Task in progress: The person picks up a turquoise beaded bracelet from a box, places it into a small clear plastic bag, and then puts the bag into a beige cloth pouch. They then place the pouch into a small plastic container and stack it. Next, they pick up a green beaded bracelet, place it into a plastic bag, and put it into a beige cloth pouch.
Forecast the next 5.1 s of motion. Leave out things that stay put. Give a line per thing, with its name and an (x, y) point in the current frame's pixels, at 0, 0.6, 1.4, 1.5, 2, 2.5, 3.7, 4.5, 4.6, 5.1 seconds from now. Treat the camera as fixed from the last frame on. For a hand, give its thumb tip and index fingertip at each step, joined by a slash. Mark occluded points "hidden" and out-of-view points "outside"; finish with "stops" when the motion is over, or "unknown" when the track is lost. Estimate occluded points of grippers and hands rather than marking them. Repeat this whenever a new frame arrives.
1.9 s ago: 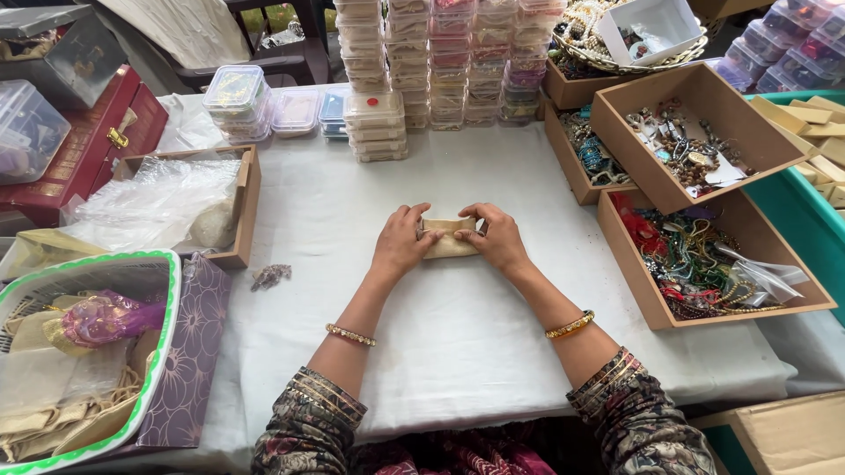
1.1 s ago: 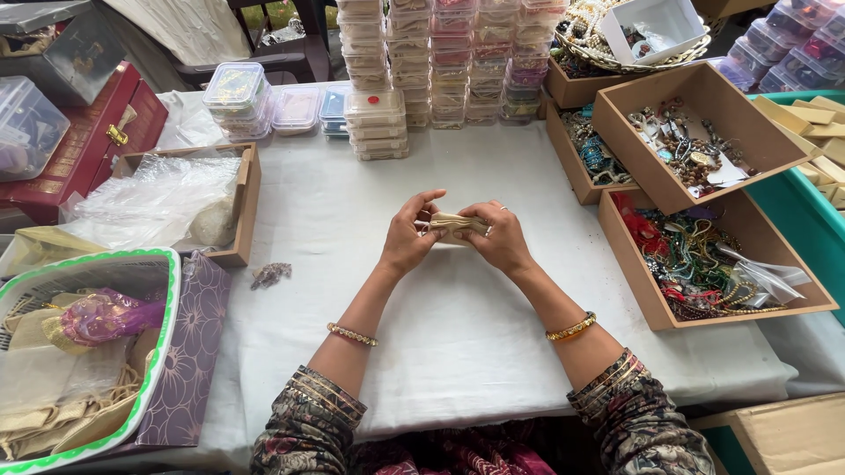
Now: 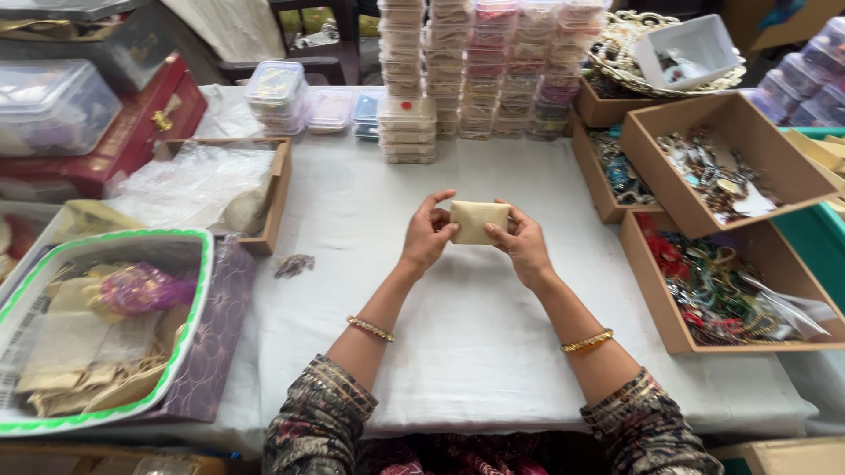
beige cloth pouch: (478, 222) (476, 232) (478, 236) (478, 237) (484, 229) (487, 229) (477, 250) (517, 215) (510, 220) (509, 229)
small clear plastic container with red sticker: hidden hidden hidden hidden hidden hidden outside (474, 223) stops
left hand: (459, 225)/(453, 192) (468, 237)/(454, 195) (99, 381)/(117, 356) outside outside outside (109, 364)/(101, 304) (473, 251)/(470, 198) (473, 252)/(476, 197) (467, 256)/(480, 197)
right hand: (488, 224)/(495, 201) (474, 239)/(475, 223) (474, 242)/(476, 227) (476, 243)/(479, 229) (480, 232)/(484, 219) (482, 236)/(487, 221) (481, 255)/(478, 237) (516, 214)/(517, 205) (512, 218)/(511, 212) (511, 224)/(509, 219)

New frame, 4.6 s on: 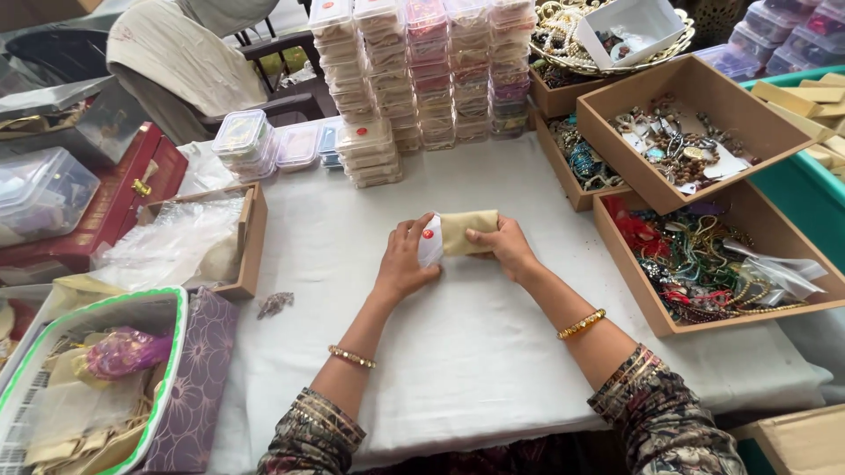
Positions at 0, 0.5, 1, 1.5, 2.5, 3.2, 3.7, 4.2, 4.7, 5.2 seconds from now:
beige cloth pouch: (469, 232) (467, 241) (468, 228) (464, 224) (425, 261) (437, 260) stops
small clear plastic container with red sticker: (429, 241) (430, 244) (431, 246) (428, 252) (430, 249) (430, 249) (430, 249) (430, 249) (432, 248) (434, 263)
left hand: (435, 270)/(429, 215) (429, 274)/(430, 215) (428, 274)/(427, 212) (416, 239)/(418, 219) (408, 230)/(402, 226) (419, 246)/(418, 247) (423, 249)/(418, 251) (424, 257)/(411, 216) (421, 259)/(395, 199) (421, 272)/(426, 259)
right hand: (469, 230)/(470, 223) (466, 237)/(467, 231) (468, 225)/(466, 219) (465, 228)/(466, 213) (441, 259)/(432, 243) (457, 250)/(451, 242) (440, 260)/(441, 256) (444, 255)/(446, 249) (448, 254)/(449, 251) (448, 273)/(443, 255)

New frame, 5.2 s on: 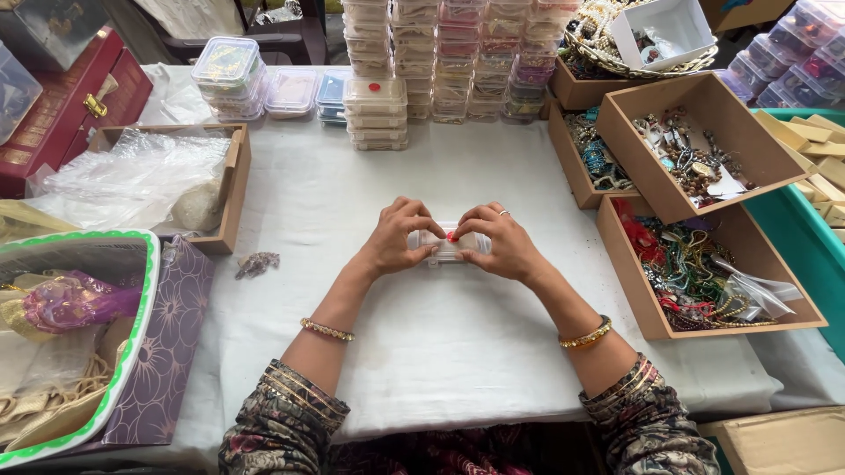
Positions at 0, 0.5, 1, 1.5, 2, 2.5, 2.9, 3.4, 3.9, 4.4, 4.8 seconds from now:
small clear plastic container with red sticker: (449, 244) (454, 245) (452, 242) (395, 80) (362, 75) (362, 70) (378, 76) stops
left hand: (432, 252)/(439, 239) (434, 265)/(442, 236) (438, 271)/(444, 211) (435, 242)/(434, 210) (437, 243)/(437, 211) (438, 243)/(438, 212) (440, 243)/(441, 214) (437, 244)/(438, 218) stops
right hand: (461, 256)/(459, 237) (467, 269)/(458, 236) (469, 272)/(456, 236) (417, 112)/(410, 71) (390, 98)/(376, 67) (388, 97)/(377, 64) (454, 120)/(450, 88) (761, 189)/(745, 185) (696, 270)/(683, 258) (699, 259)/(695, 250) (684, 274)/(680, 265)

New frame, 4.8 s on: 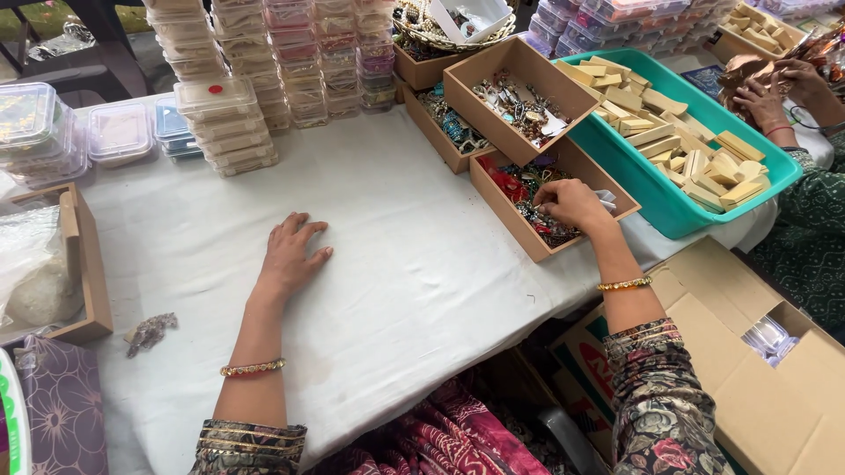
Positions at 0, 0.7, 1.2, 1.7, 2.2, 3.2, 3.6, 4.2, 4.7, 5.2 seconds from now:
dark green beaded bracelet: hidden hidden (532, 156) (384, 260) (367, 259) (367, 261) (368, 261) (352, 233) (349, 232) (348, 253)
left hand: (329, 251)/(323, 225) (329, 251)/(322, 226) (343, 246)/(340, 219) (389, 263)/(389, 251) (357, 259)/(355, 242) (372, 275)/(360, 257) (368, 271)/(357, 264) (350, 232)/(344, 230) (336, 239)/(339, 197) (321, 237)/(346, 230)
right hand: (542, 211)/(537, 204) (569, 206)/(567, 194) (538, 149)/(533, 140) (551, 204)/(545, 196) (578, 189)/(577, 185) (548, 228)/(537, 219) (562, 218)/(560, 210) (383, 216)/(372, 198) (352, 220)/(337, 215) (358, 251)/(335, 242)

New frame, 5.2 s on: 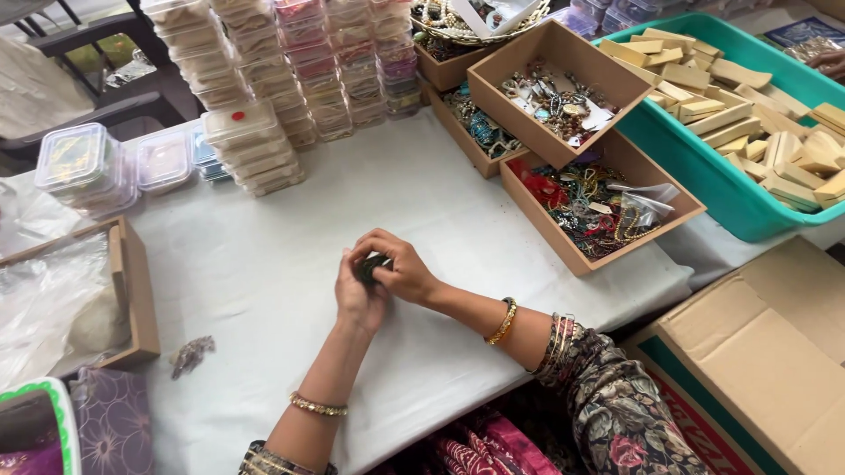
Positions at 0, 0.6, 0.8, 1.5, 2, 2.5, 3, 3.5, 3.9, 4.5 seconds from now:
light green beaded strand with tag: hidden hidden hidden (641, 138) (633, 148) (625, 157) (556, 172) (431, 271) (430, 249) hidden
left hand: (345, 251)/(370, 243) (343, 245)/(359, 247) (349, 243)/(365, 246) (359, 241)/(370, 241) (366, 241)/(376, 242) (360, 232)/(375, 234) (358, 226)/(378, 233) (352, 225)/(373, 231) (334, 220)/(353, 222) (321, 219)/(343, 217)
right hand: (379, 268)/(355, 259) (552, 189)/(545, 186) (585, 193)/(584, 187) (695, 96)/(691, 98) (606, 200)/(608, 192) (657, 133)/(655, 137) (576, 125)/(570, 141) (422, 282)/(414, 260) (433, 240)/(419, 243) (392, 273)/(385, 262)

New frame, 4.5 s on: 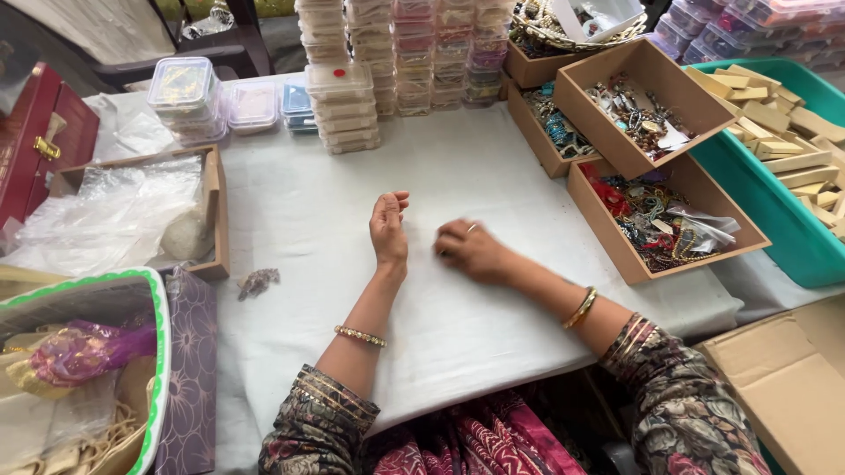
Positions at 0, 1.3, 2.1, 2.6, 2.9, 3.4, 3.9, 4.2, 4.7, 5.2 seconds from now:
dark green beaded bracelet: hidden hidden hidden hidden hidden (395, 239) (395, 240) (398, 229) (435, 201) (436, 203)
small clear plastic bag: hidden hidden hidden hidden hidden hidden hidden (195, 106) (377, 192) (380, 192)
left hand: (388, 195)/(407, 197) (384, 207)/(403, 214) (405, 215)/(399, 184) (397, 218)/(397, 192) (402, 218)/(394, 202) (180, 172)/(177, 168) (112, 208)/(110, 205) (246, 158)/(248, 160) (408, 226)/(412, 214) (424, 234)/(407, 210)
right hand: (445, 261)/(440, 248) (401, 207)/(400, 188) (419, 216)/(395, 213) (395, 238)/(372, 235) (400, 236)/(372, 233) (391, 224)/(385, 237) (390, 236)/(391, 240) (394, 224)/(388, 233) (417, 206)/(418, 206) (416, 213)/(424, 216)

